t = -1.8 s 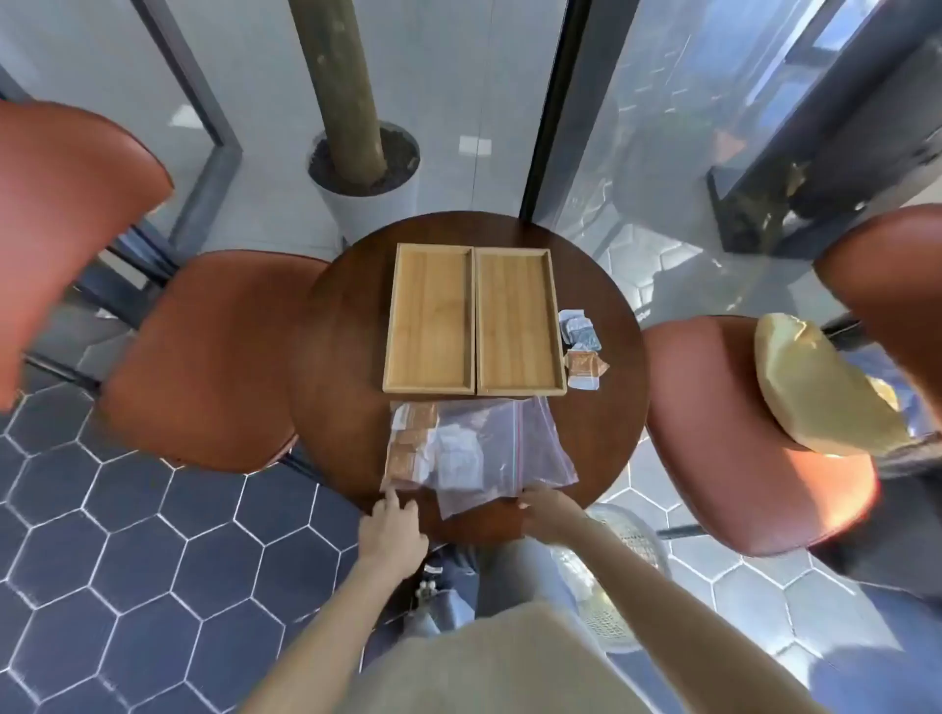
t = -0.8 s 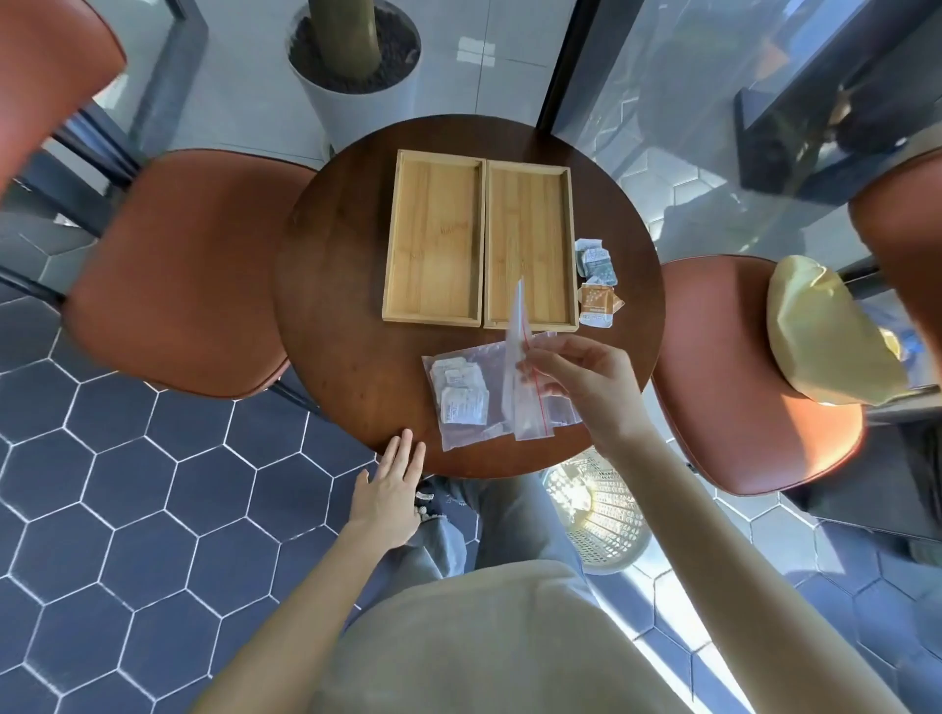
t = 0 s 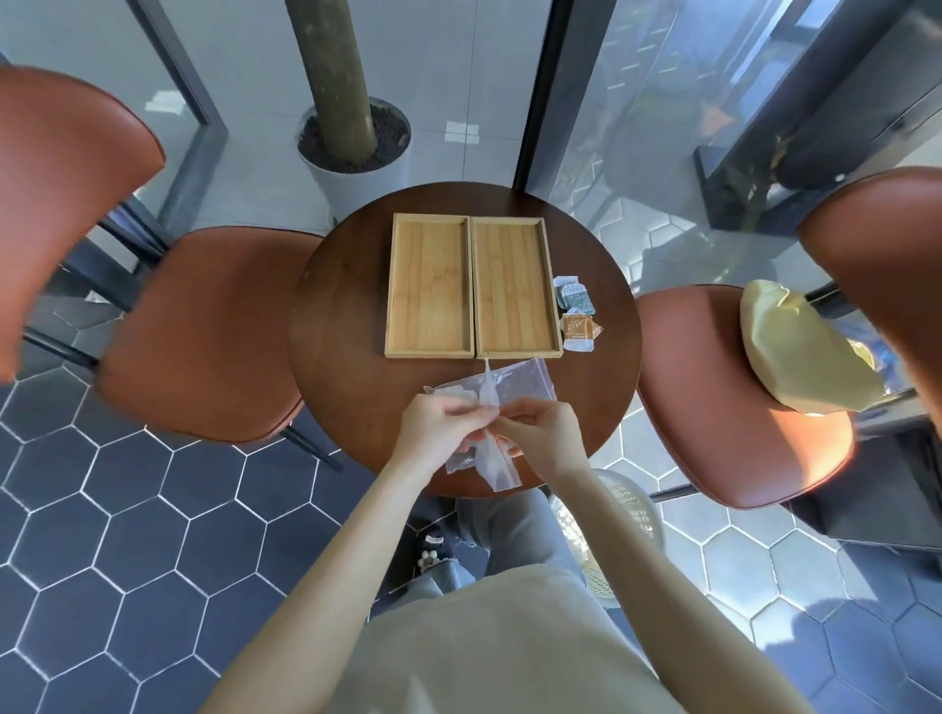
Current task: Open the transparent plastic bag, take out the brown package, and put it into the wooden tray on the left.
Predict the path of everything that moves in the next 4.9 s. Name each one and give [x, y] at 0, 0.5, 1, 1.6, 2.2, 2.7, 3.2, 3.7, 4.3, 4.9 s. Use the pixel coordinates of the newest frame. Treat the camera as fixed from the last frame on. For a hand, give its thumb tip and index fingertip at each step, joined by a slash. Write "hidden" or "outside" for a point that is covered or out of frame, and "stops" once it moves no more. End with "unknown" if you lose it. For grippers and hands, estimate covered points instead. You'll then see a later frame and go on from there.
clear zip bag (brown packets): [492, 430] [497, 435] [494, 421] [521, 370] [474, 293] [437, 271] [435, 250] [423, 261] [431, 333] [422, 416]
bunch of brown packets: hidden hidden hidden hidden [471, 376] [436, 331] [436, 273] [430, 282] stops
left hand: [497, 412]/[497, 411] [492, 421]/[498, 422] [460, 404]/[458, 399] [483, 331]/[480, 316] [434, 342]/[447, 344] [428, 303]/[423, 300] [418, 260]/[417, 251] [410, 257]/[410, 241] [409, 384]/[404, 343] [351, 404]/[314, 403]
right hand: [489, 419]/[487, 418] [495, 421]/[497, 428] [555, 391]/[542, 383] [461, 431]/[474, 388] [470, 339]/[459, 345] [462, 297]/[453, 305] [462, 251]/[452, 257] [460, 259]/[444, 260] [473, 330]/[469, 325] [418, 365]/[402, 371]

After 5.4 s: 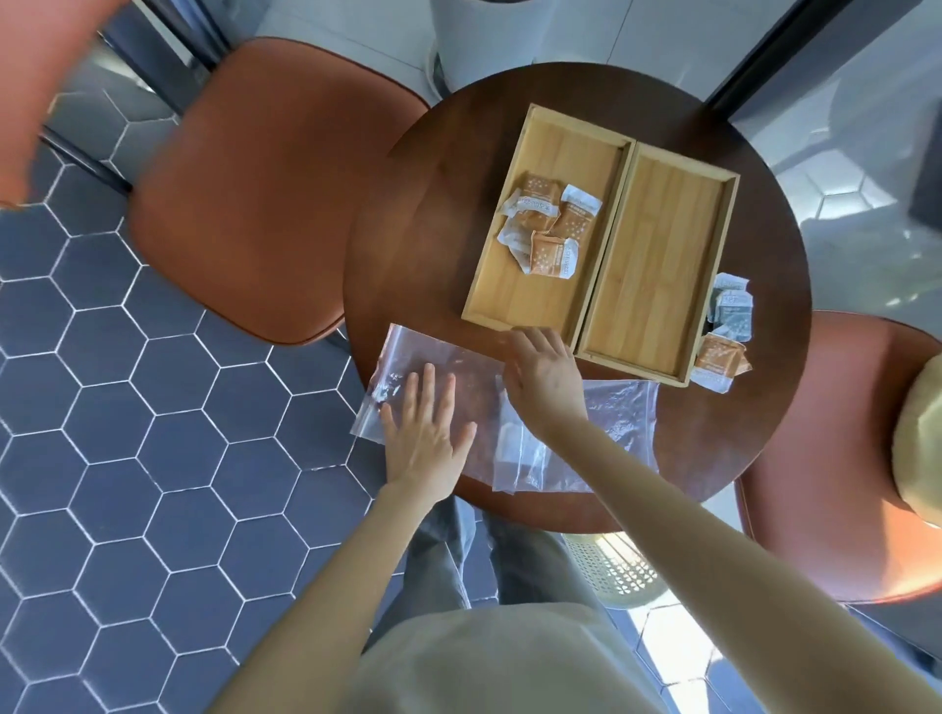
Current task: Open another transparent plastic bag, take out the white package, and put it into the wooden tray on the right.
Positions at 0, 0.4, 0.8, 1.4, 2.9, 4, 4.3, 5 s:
clear zip bag (white packets): [577, 437] [577, 437] [577, 437] [581, 436] [572, 477] [615, 489] [652, 499] [667, 399]
bunch of white and blue packets: [518, 442] [518, 442] [518, 442] [534, 428] hidden hidden hidden [593, 440]
left hand: [471, 417]/[448, 368] [480, 421]/[444, 360] [482, 422]/[460, 363] [488, 442]/[474, 396] [591, 471]/[588, 468] [583, 480]/[589, 459] [626, 494]/[625, 469] [584, 454]/[589, 424]
right hand: [514, 358]/[500, 340] [522, 437]/[527, 394] [633, 443]/[668, 423] [644, 437]/[647, 428] [579, 494]/[586, 502] [701, 520]/[688, 477] [571, 559]/[606, 491] [626, 479]/[623, 443]

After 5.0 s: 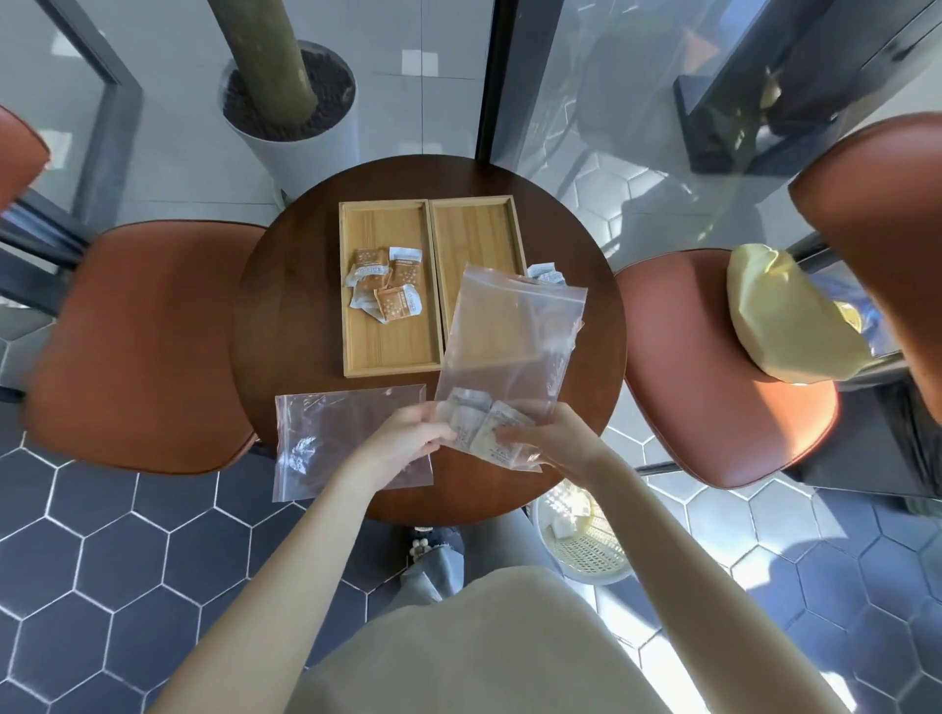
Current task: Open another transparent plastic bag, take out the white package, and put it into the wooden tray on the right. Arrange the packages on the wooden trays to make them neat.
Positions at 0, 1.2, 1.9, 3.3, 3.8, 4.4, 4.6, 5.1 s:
clear zip bag (white packets): [508, 368] [493, 255] [492, 281] [361, 438] [354, 428] stops
bunch of white and blue packets: [486, 427] [481, 263] stops
left hand: [459, 435]/[462, 412] [482, 290]/[477, 285] [475, 289]/[474, 274] [296, 457]/[278, 440] [290, 475]/[249, 473] [325, 463]/[311, 417] [328, 439]/[313, 413] [451, 314]/[441, 332]
right hand: [496, 439]/[483, 413] [524, 275]/[515, 277] [533, 285]/[525, 281] [417, 470]/[417, 466] [417, 433]/[436, 408] [426, 452]/[410, 413] [428, 426]/[417, 418] [523, 340]/[517, 344]

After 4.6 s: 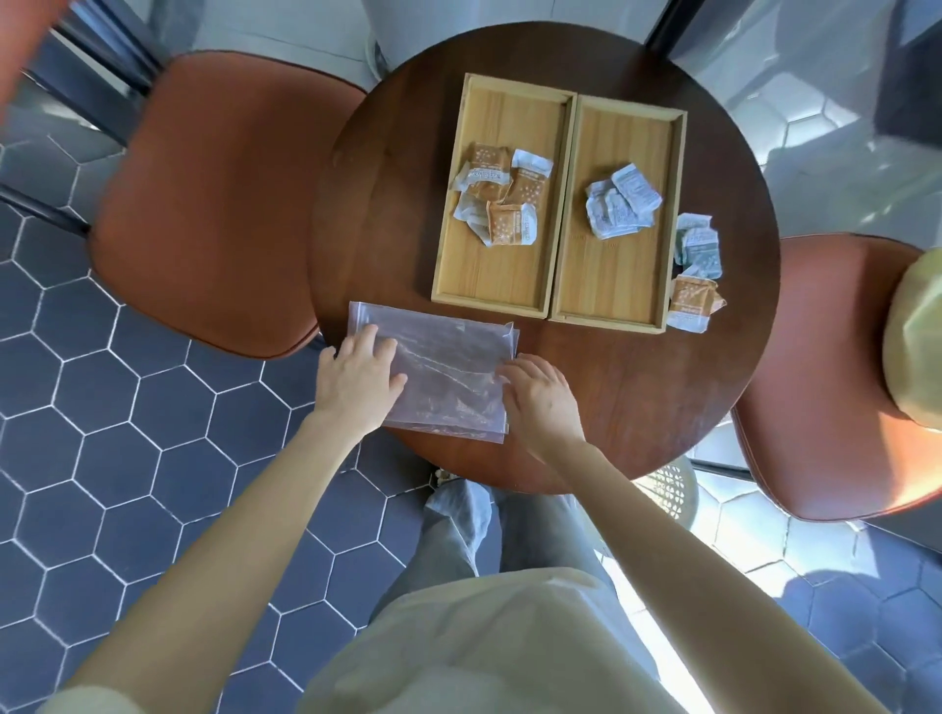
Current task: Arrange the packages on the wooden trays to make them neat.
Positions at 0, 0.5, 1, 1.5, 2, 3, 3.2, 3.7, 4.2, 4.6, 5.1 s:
bunch of brown packets: [500, 194] [500, 194] [500, 194] [500, 194] [500, 194] [500, 194] [501, 182] [506, 174] [508, 174] stops
brown packet with white edge: [690, 302] [690, 302] [690, 302] [692, 309] [669, 264] [479, 259] stops
brown packet with white edge: [715, 303] [715, 303] [715, 303] [708, 303] [686, 256] [501, 271] stops
left hand: [402, 369]/[389, 335] [581, 260]/[560, 279] [694, 291]/[697, 262] [663, 316]/[683, 292] [662, 256]/[655, 249] [483, 253]/[466, 224] [485, 241]/[468, 217] [468, 228]/[470, 196] [476, 180]/[474, 179] [470, 208]/[460, 175] [509, 223]/[498, 195]
right hand: [515, 382]/[502, 369] [656, 312]/[642, 313] [730, 318]/[733, 289] [708, 311]/[713, 310] [698, 277]/[702, 273] [510, 272]/[504, 262] [501, 234]/[499, 202] [514, 227]/[509, 209] [524, 244]/[523, 205] [524, 235]/[520, 197] [530, 259]/[529, 243]

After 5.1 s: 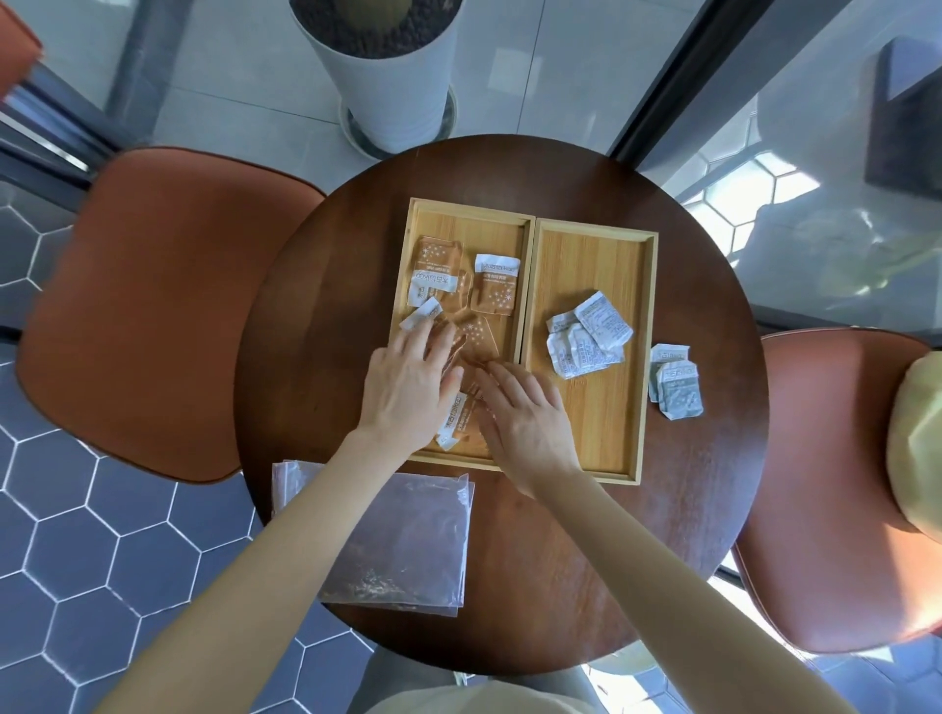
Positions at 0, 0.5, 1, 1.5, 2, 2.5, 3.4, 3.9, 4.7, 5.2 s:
blue packet with white edge: [679, 389] [679, 389] [679, 389] [679, 389] [671, 393] [678, 396] [589, 427] stops
blue packet with white edge: [665, 359] [665, 359] [665, 359] [665, 359] [670, 365] [674, 365] [574, 421] [551, 431] stops
left hand: [456, 365]/[446, 327] [447, 365]/[441, 316] [455, 420]/[447, 378] [624, 362]/[628, 355] [648, 367]/[655, 352] [665, 351]/[671, 347] [564, 431]/[561, 398] [559, 398]/[557, 377] [564, 383]/[557, 340] [569, 341]/[561, 337]
right hand: [480, 407]/[483, 378] [472, 402]/[478, 358] [509, 429]/[501, 391] [702, 400]/[692, 401] [677, 412]/[691, 403] [688, 414]/[702, 410] [619, 395]/[611, 369] [589, 368]/[584, 330] [628, 286]/[642, 248] [625, 356]/[614, 344]

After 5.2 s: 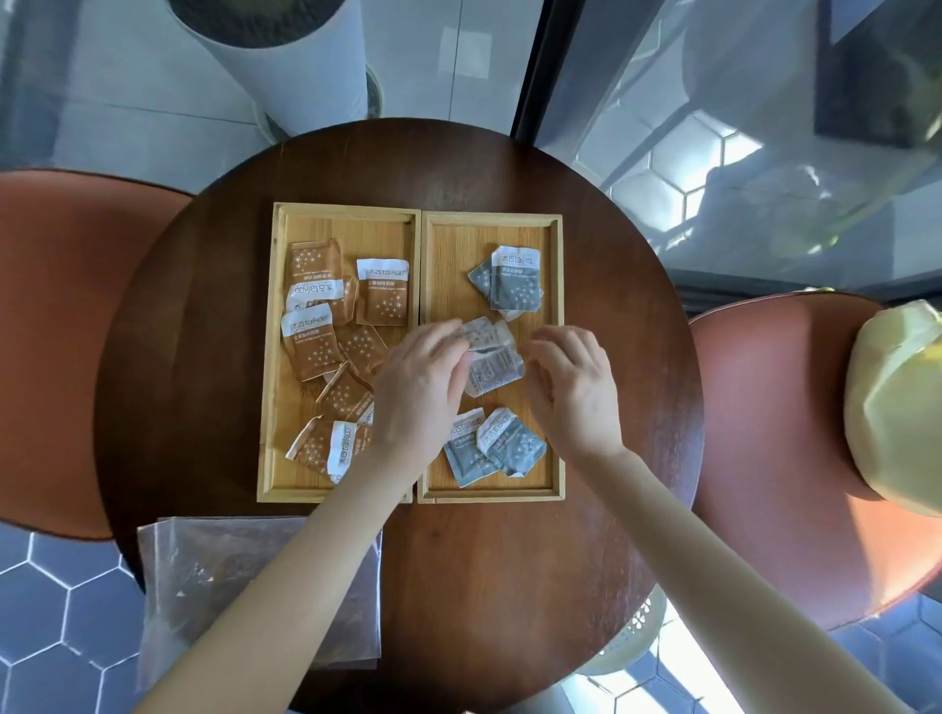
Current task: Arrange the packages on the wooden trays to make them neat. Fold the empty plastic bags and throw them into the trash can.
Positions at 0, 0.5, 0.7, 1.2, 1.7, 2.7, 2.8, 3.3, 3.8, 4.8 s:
clear zip bag (brown packets): [258, 598] [258, 598] [258, 598] [258, 598] [258, 598] [268, 599] [271, 601] outside outside outside
clear zip bag (white packets): [261, 595] [261, 595] [261, 595] [261, 595] [261, 595] [268, 595] [271, 596] outside outside outside
bunch of white and blue packets: [492, 355] [483, 331] [502, 340] [492, 335] stops
left hand: [467, 352]/[464, 346] [463, 338]/[460, 331] [457, 318]/[462, 323] [460, 406]/[456, 376] [414, 472]/[417, 443] [141, 652]/[159, 668] [142, 668]/[159, 667] outside outside outside
right hand: [535, 361]/[524, 348] [532, 378]/[530, 380] [564, 363]/[544, 370] [518, 399]/[510, 377] [451, 478]/[468, 401] [339, 642]/[342, 572] [352, 620]/[355, 558] outside outside outside

